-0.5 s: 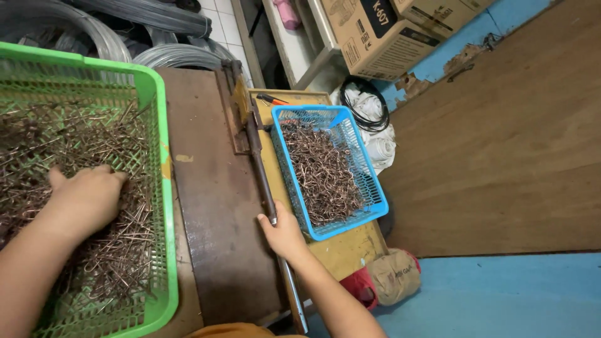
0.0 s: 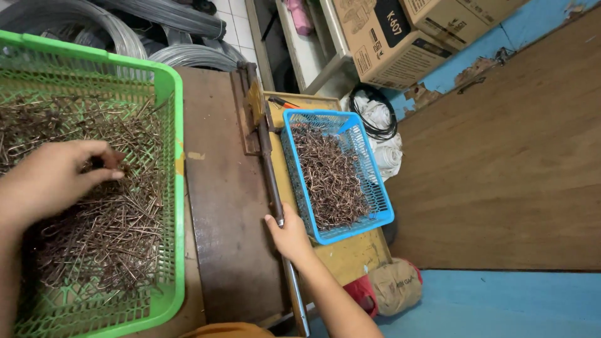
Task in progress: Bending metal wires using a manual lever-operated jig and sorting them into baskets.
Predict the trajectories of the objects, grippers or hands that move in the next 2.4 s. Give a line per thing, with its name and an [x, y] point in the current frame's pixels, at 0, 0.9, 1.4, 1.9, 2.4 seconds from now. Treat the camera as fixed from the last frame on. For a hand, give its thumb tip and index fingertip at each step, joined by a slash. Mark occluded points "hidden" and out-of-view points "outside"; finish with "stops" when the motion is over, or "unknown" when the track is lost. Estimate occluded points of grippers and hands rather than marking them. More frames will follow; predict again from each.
short copper-colored wire piece: [120, 167] [112, 154] [113, 155] [113, 151] [102, 149]
left hand: [114, 178]/[113, 177] [97, 132]/[96, 130] [98, 133]/[94, 132] [105, 143]/[97, 139] [91, 140]/[82, 132]

